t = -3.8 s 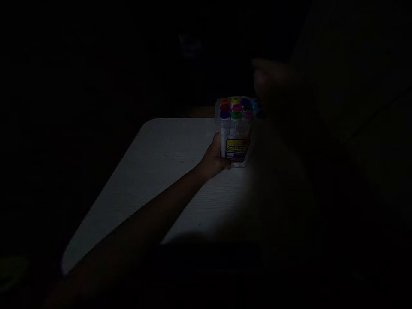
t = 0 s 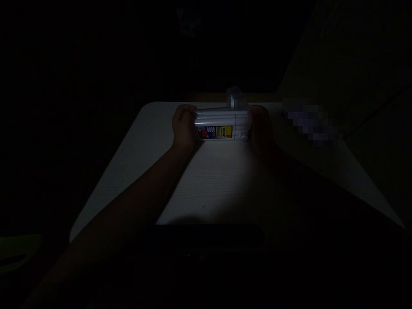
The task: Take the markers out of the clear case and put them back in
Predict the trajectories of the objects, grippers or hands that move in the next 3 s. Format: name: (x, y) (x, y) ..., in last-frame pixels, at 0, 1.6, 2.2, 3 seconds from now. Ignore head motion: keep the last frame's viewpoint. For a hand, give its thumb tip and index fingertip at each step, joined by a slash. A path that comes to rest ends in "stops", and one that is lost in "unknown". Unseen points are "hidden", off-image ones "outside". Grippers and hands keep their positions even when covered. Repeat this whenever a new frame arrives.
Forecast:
right hand: (253, 107)/(242, 113) (249, 113)/(238, 112) (247, 115)/(239, 115) (245, 117)/(240, 114)

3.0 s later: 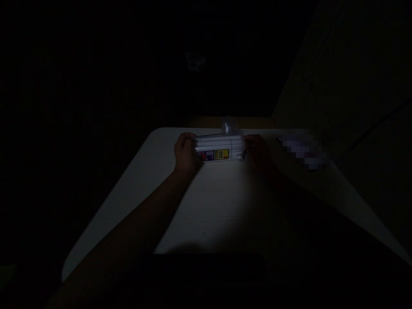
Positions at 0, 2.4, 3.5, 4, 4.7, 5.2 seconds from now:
left hand: (193, 139)/(194, 138) (186, 135)/(191, 136) (190, 134)/(193, 137) stops

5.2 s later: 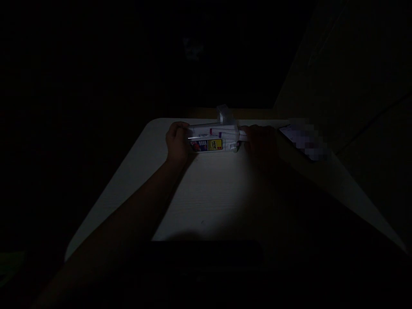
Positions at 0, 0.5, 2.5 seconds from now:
white marker with purple ends: (234, 135) (255, 132) (255, 131)
right hand: (248, 140)/(241, 129) (260, 140)/(264, 132) (251, 135)/(250, 132)

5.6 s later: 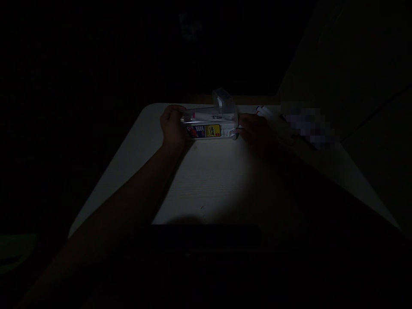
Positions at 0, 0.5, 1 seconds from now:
white marker with pink ends: (216, 118) (243, 120) (254, 129)

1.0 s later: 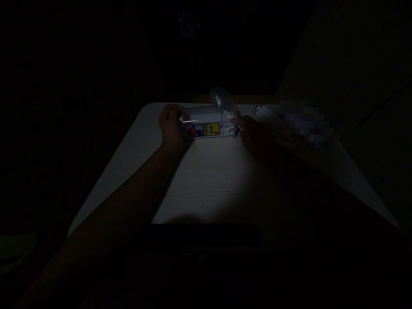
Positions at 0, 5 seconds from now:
right hand: (241, 132)/(230, 122) (243, 126)/(247, 116)

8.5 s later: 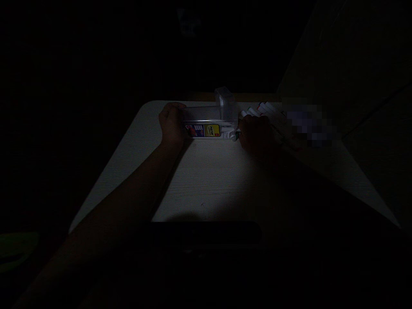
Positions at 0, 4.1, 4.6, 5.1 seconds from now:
white marker with colored cap: hidden hidden (227, 134) (252, 121)
right hand: (242, 129)/(235, 124) (238, 131)/(231, 129) (239, 135)/(232, 131) (260, 119)/(260, 117)

